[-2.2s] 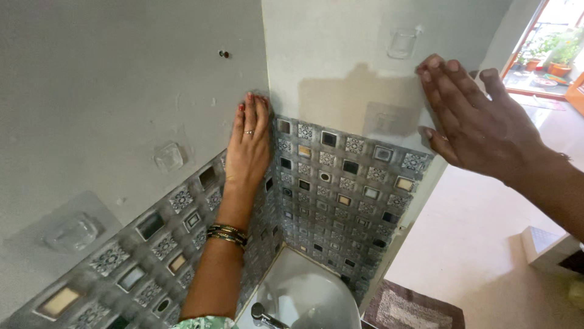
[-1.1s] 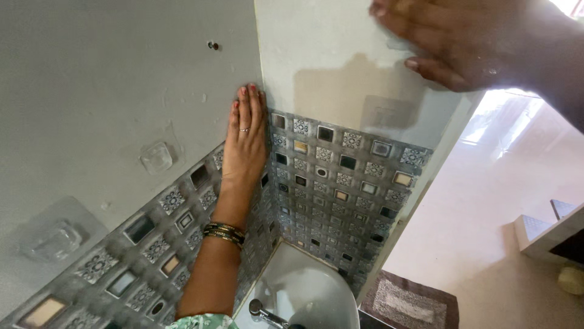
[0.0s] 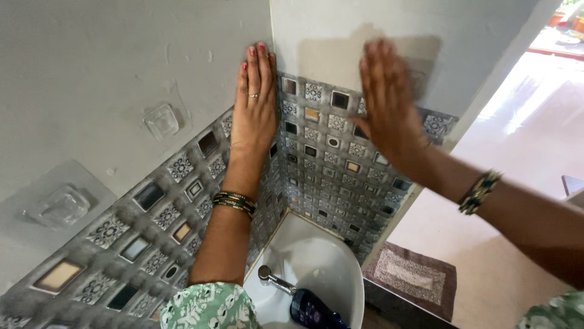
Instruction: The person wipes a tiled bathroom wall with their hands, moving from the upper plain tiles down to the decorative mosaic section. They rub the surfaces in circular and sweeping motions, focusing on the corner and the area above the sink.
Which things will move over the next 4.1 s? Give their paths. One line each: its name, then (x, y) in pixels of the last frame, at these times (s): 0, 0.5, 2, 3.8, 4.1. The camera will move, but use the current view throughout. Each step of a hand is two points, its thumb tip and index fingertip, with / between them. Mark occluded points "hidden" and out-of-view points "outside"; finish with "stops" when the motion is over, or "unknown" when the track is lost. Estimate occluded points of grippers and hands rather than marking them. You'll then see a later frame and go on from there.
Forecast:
left hand: (268, 92)/(268, 51) (268, 94)/(268, 55) (297, 99)/(283, 51) (532, 74)/outside (523, 81)/(499, 5)
right hand: (349, 121)/(364, 58) (344, 131)/(370, 76) (461, 62)/outside unknown

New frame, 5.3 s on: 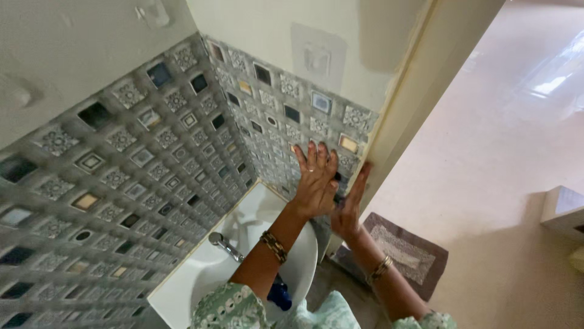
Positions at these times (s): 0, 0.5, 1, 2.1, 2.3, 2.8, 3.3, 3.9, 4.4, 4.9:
small white sponge piece: hidden hidden hidden hidden hidden hidden (252, 259) (242, 211) hidden hidden
chrome tap handle: (215, 239) (215, 239) (215, 239) (215, 239) (215, 239) (215, 238) (214, 237) (203, 258) (201, 240) (194, 244)
left hand: (333, 179)/(330, 151) (313, 163)/(294, 136) (307, 164)/(292, 133) (254, 187)/(270, 155) (231, 188)/(256, 159) (211, 240)/(210, 224) (224, 238)/(225, 229) (212, 260)/(210, 264) (209, 241)/(212, 241) (208, 237)/(207, 242)
right hand: (340, 190)/(364, 171) (336, 163)/(370, 136) (327, 180)/(354, 165) (322, 143)/(331, 106) (307, 141)/(313, 101) (296, 181)/(280, 166) (247, 265)/(249, 262) (249, 201)/(242, 197) (302, 106)/(277, 41) (304, 84)/(310, 36)

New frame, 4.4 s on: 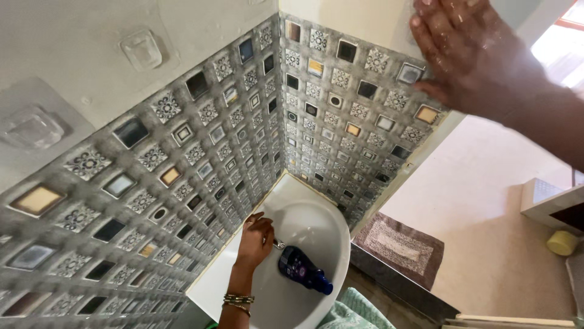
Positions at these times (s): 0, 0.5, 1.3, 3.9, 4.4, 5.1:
left hand: (269, 231)/(271, 231) (270, 227)/(269, 231) (327, 180)/(326, 156) outside outside (391, 24)/outside
right hand: (423, 83)/(417, 15) (415, 64)/(422, 16) (488, 86)/(439, 76) outside unknown

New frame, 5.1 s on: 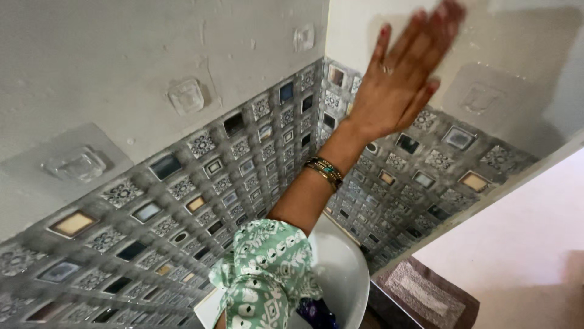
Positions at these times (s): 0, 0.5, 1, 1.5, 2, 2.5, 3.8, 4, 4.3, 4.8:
small white sponge piece: hidden hidden (345, 43) (363, 62) (345, 70) (347, 79) (380, 74) (413, 102) (387, 82) (411, 89)
left hand: (430, 80)/(437, 38) (409, 89)/(396, 49) (374, 91)/(348, 58) (376, 103)/(359, 69) (368, 106)/(344, 77) (367, 113)/(345, 84) (404, 118)/(384, 84) (415, 136)/(403, 100) (409, 121)/(388, 87) (425, 137)/(407, 98)
right hand: (522, 51)/(528, 23) (483, 112)/(484, 90) (456, 182)/(460, 164) (442, 198)/(436, 191) (438, 199)/(427, 194) (442, 197)/(428, 191) (439, 198)/(427, 192) (442, 196)/(428, 190) (441, 194)/(427, 188) (435, 196)/(424, 190)

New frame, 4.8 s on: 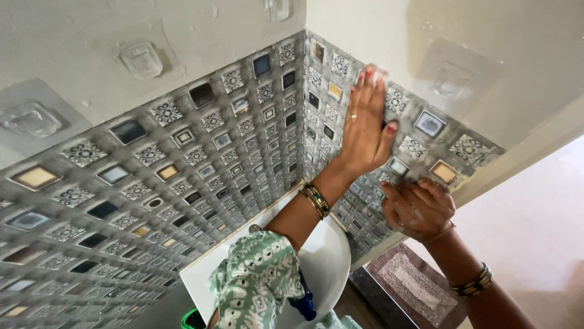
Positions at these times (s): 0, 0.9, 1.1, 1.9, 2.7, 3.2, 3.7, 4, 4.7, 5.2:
small white sponge piece: (379, 75) (408, 92) (437, 122) (457, 159) (466, 175) hidden hidden hidden hidden hidden
left hand: (388, 128)/(375, 85) (418, 152)/(405, 106) (429, 167)/(432, 124) (441, 194)/(466, 161) (432, 209)/(423, 162) (405, 201)/(415, 168) (381, 207)/(383, 170) (377, 205)/(382, 171) (381, 208)/(383, 175) (383, 215)/(378, 182)
right hand: (393, 191)/(383, 184) (403, 204)/(394, 206) (403, 206)/(394, 206) (399, 239)/(394, 241) (466, 185)/(469, 180) (440, 184)/(466, 165) (403, 225)/(433, 205) (471, 190)/(505, 150) (387, 223)/(419, 214) (442, 169)/(441, 146)

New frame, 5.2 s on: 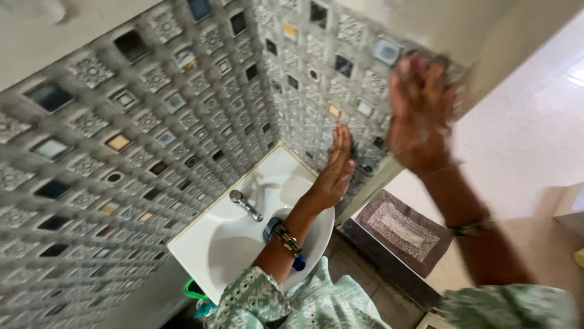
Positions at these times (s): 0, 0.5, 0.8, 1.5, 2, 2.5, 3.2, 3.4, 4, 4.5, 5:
small white sponge piece: hidden hidden hidden hidden hidden hidden hidden hidden hidden (319, 163) (343, 111)
left hand: (352, 158)/(346, 125) (335, 161)/(340, 131) (333, 160)/(338, 130) (332, 156)/(340, 131) (330, 155)/(339, 127) (310, 155)/(325, 126) (297, 157)/(307, 134) (295, 156)/(305, 134) (285, 159)/(296, 134) (324, 172)/(327, 164) (343, 125)/(344, 111)
right hand: (409, 97)/(405, 70) (379, 156)/(368, 145) (383, 131)/(382, 99) (383, 133)/(392, 93) (390, 120)/(380, 90) (358, 152)/(348, 136) (356, 156)/(334, 139) (369, 151)/(345, 132) (374, 153)/(354, 140) (327, 172)/(326, 159) (369, 166)/(393, 155)

